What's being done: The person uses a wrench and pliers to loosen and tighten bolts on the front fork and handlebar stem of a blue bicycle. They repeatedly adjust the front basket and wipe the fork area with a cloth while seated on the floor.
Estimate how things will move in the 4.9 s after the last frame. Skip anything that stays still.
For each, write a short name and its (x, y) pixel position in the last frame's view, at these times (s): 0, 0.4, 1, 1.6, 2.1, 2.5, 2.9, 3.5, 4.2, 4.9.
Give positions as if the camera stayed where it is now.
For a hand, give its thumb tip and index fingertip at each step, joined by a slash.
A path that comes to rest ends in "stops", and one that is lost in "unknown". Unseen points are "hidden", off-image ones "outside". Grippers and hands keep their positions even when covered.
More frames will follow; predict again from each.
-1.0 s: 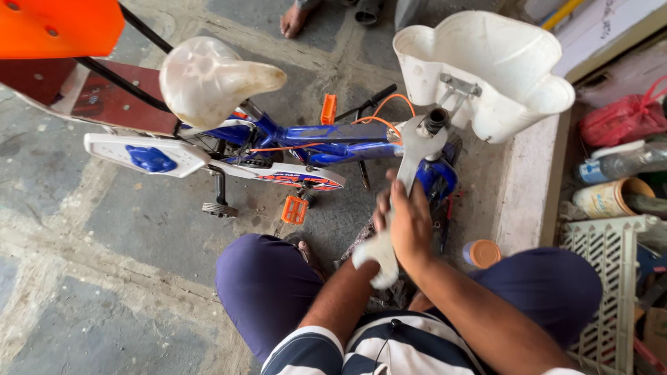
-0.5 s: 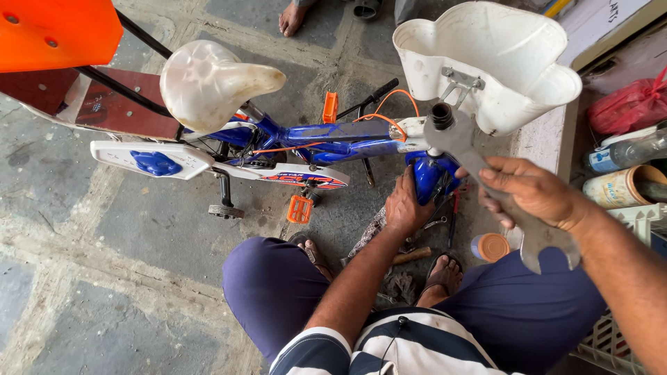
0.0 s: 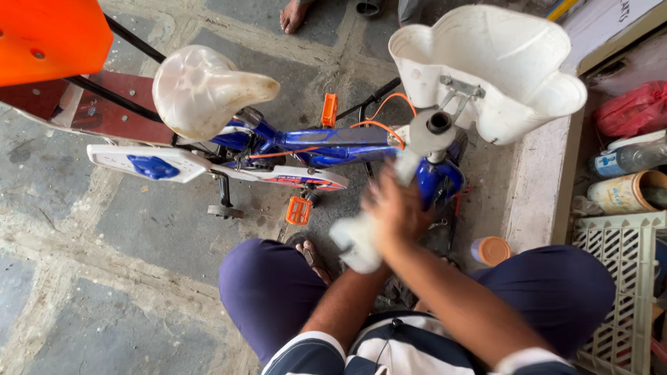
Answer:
large silver double open-ended wrench: (394, 190) (429, 220) (396, 208) (382, 182) (457, 204) (409, 210) (448, 208) (463, 207) (443, 212) (439, 208)
left hand: (428, 204)/(404, 168) (425, 212)/(403, 175) (418, 212)/(391, 181) (413, 192)/(394, 181) (431, 209)/(405, 172) (422, 209)/(398, 175) (424, 209)/(405, 171) (423, 205)/(403, 170) stops
right hand: (396, 179)/(388, 161) (423, 217)/(413, 215) (396, 203)/(386, 195) (385, 186)/(381, 177) (448, 188)/(428, 187) (402, 201)/(393, 194) (434, 192)/(415, 187) (457, 198)/(438, 198) (436, 205)/(420, 202) (429, 201)/(418, 200)

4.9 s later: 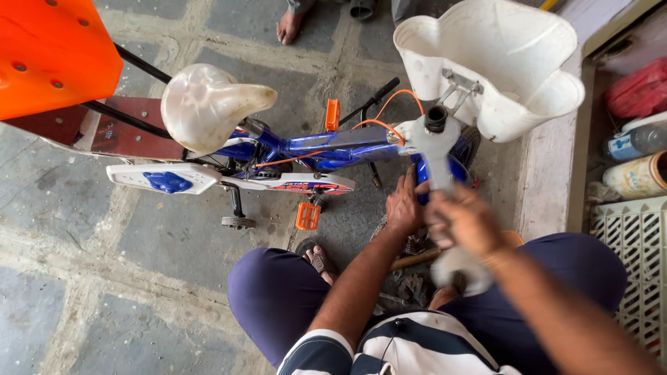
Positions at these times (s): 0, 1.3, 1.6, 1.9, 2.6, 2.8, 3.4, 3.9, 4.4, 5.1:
large silver double open-ended wrench: (446, 201) (398, 189) (422, 204) (483, 188) (447, 273) (444, 268) (453, 264) (450, 249) (455, 245) (415, 278)
blue child's bicycle with white basket: (313, 150) (313, 150) (314, 149) (313, 150) (310, 152) (313, 156) (312, 165) (310, 158) stops
left hand: (430, 195)/(411, 165) (424, 191)/(398, 160) (422, 189)/(406, 168) (433, 195)/(410, 161) (422, 203)/(403, 161) (412, 205)/(410, 160) (414, 201)/(409, 160) (419, 206)/(412, 165) (421, 198)/(409, 168) (431, 211)/(401, 178)
right hand: (436, 195)/(425, 195) (399, 178)/(397, 169) (411, 195)/(398, 189) (470, 176)/(448, 181) (434, 279)/(423, 274) (433, 279)/(428, 269) (448, 273)/(437, 263) (447, 265)/(437, 258) (449, 257)/(438, 249) (421, 282)/(398, 276)

